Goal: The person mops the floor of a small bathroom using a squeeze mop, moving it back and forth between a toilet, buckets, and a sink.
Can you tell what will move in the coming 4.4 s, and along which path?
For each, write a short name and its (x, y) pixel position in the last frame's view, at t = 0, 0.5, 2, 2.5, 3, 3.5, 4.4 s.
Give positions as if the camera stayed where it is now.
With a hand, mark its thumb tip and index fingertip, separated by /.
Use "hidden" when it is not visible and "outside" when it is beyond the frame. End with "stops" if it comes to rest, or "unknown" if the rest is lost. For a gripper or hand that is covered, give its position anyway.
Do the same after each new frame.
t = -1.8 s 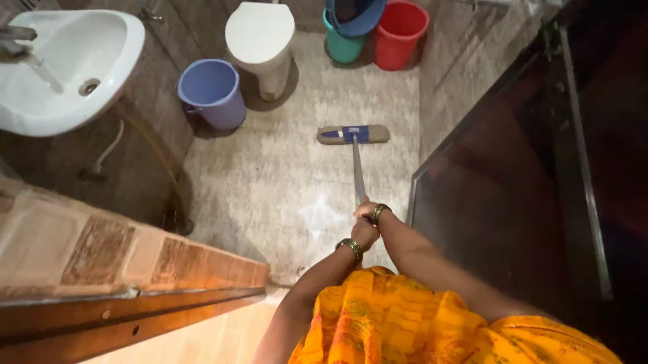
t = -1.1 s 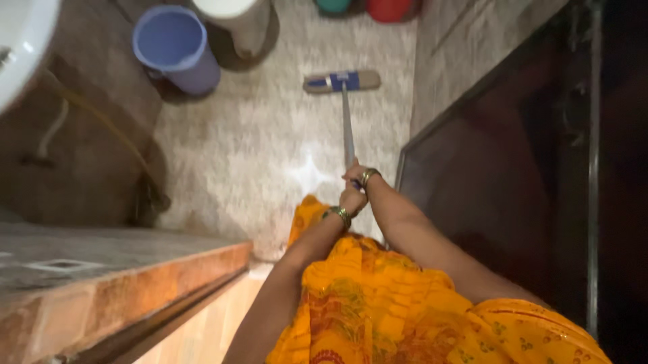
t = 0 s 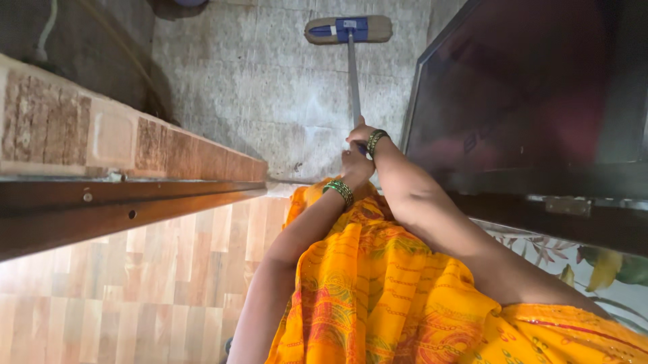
flat mop with blue and brown head and gray handle: (350, 38) (348, 19) (351, 10) (356, 31) (355, 6) outside (350, 11)
left hand: (375, 159)/(350, 143) (372, 150)/(351, 133) (366, 146)/(346, 123) (384, 151)/(357, 130) (376, 146)/(353, 124) (384, 118)/(362, 94) (362, 146)/(344, 121)
right hand: (342, 139)/(356, 125) (342, 132)/(347, 133) (339, 120)/(361, 96) (347, 131)/(367, 106) (349, 123)/(363, 94) (346, 92)/(367, 69) (334, 121)/(356, 94)

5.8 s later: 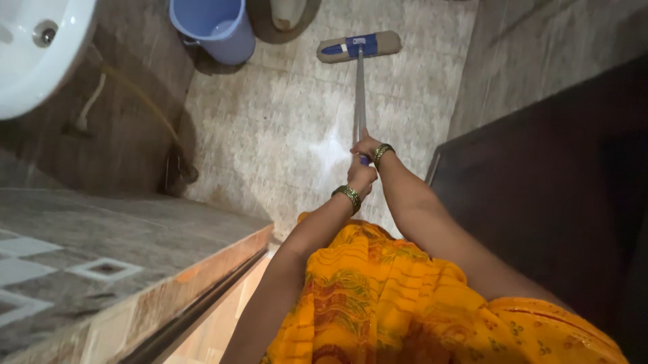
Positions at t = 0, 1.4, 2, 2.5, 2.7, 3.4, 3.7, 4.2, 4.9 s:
flat mop with blue and brown head and gray handle: (360, 55) (356, 96) (351, 84) (359, 61) (356, 56) (360, 66) (370, 93) (372, 100) (378, 59)
left hand: (373, 174)/(362, 154) (370, 200)/(359, 181) (368, 197)/(357, 181) (364, 172)/(358, 153) (364, 184)/(352, 158) (371, 194)/(360, 167) (375, 211)/(358, 185) (376, 214)/(357, 190) (370, 176)/(364, 152)
right hand: (347, 149)/(362, 125) (341, 183)/(347, 179) (343, 179)/(348, 179) (339, 148)/(360, 127) (334, 155)/(359, 127) (346, 168)/(367, 143) (346, 182)/(367, 160) (341, 186)/(345, 187) (349, 146)/(374, 124)

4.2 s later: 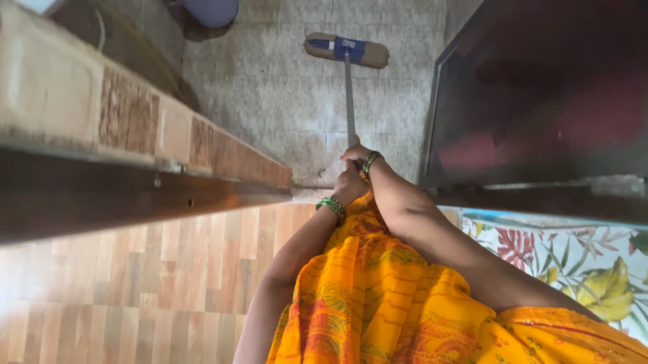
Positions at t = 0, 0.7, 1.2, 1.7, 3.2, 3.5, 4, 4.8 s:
flat mop with blue and brown head and gray handle: (347, 59) (343, 10) outside (356, 25) outside outside (360, 6) (372, 53)
left hand: (371, 181)/(348, 159) (359, 143)/(349, 118) (361, 140)/(344, 109) (369, 161)/(354, 130) (380, 133)/(364, 104) (382, 130)/(368, 99) (380, 152)/(370, 130) (386, 170)/(365, 151)
right hand: (333, 158)/(338, 158) (331, 115)/(354, 86) (331, 107)/(352, 71) (338, 130)/(357, 104) (354, 104)/(371, 78) (354, 99)/(372, 71) (352, 123)/(376, 96) (353, 148)/(360, 146)

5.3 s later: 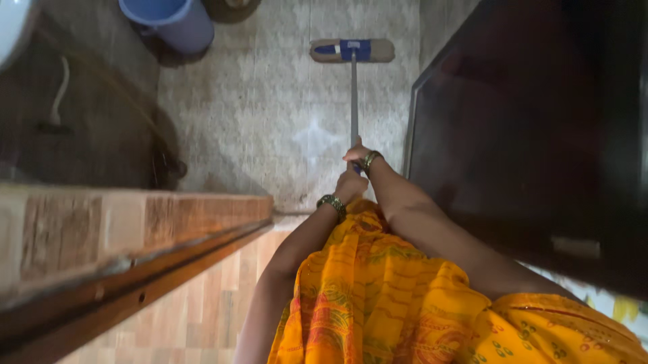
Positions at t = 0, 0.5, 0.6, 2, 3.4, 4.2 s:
flat mop with blue and brown head and gray handle: (353, 59) (346, 32) (346, 31) (354, 62) (350, 28) (333, 56)
left hand: (363, 182)/(351, 159) (369, 162)/(354, 137) (370, 160)/(353, 135) (378, 172)/(359, 154) (361, 157)/(353, 141) (351, 161)/(340, 158)
right hand: (339, 155)/(355, 145) (341, 136)/(360, 109) (342, 134)/(362, 108) (342, 153)/(347, 153) (338, 132)/(360, 109) (329, 153)/(346, 129)

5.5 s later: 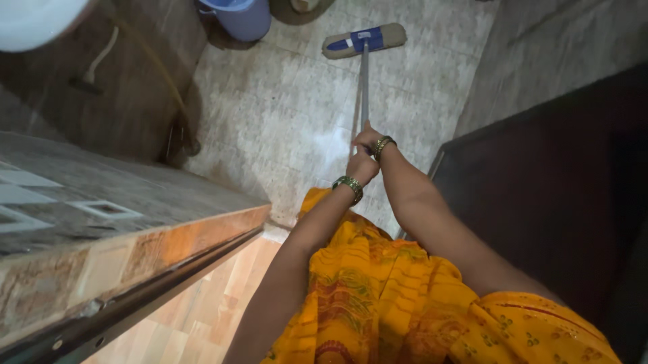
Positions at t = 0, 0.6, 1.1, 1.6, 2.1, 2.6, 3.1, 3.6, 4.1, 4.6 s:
flat mop with blue and brown head and gray handle: (366, 49) (377, 55) (371, 80) (371, 73) (365, 57) (373, 39) (369, 60) (382, 82) (392, 82) (385, 62)
left hand: (374, 161)/(360, 145) (363, 179)/(354, 158) (360, 193)/(346, 171) (369, 190)/(352, 164) (375, 184)/(357, 155) (368, 164)/(360, 138) (384, 181)/(361, 155) (392, 199)/(367, 168) (388, 201)/(366, 171) (378, 180)/(361, 154)
right hand: (347, 141)/(368, 117) (342, 151)/(367, 133) (339, 165)/(341, 167) (345, 164)/(356, 152) (350, 152)/(367, 135) (346, 136)/(365, 115) (354, 154)/(361, 146) (366, 174)/(381, 152) (367, 176)/(366, 177) (359, 154)/(374, 140)

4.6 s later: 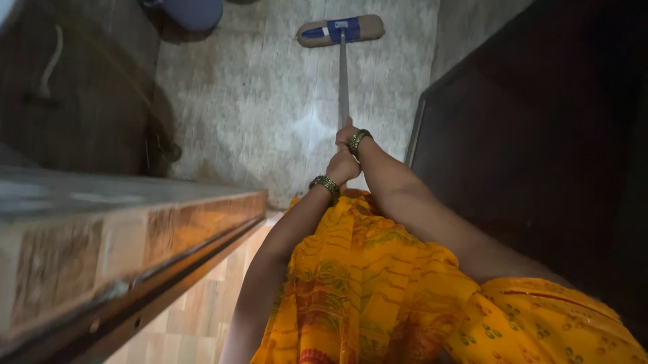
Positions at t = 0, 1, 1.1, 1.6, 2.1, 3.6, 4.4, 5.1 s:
flat mop with blue and brown head and gray handle: (342, 39) (342, 26) (342, 31) (358, 58) (364, 56) (369, 24) (377, 68) (378, 19)
left hand: (358, 165)/(337, 141) (354, 161)/(337, 136) (354, 164)/(335, 137) (375, 184)/(351, 151) (379, 181)/(354, 150) (366, 164)/(351, 135) (380, 178)/(362, 157) (368, 161)/(355, 134)
right hand: (336, 141)/(349, 123) (330, 137)/(337, 127) (331, 136)/(338, 120) (340, 152)/(362, 128) (347, 160)/(348, 164) (346, 136)/(369, 113) (348, 153)/(353, 158) (349, 133)/(355, 130)

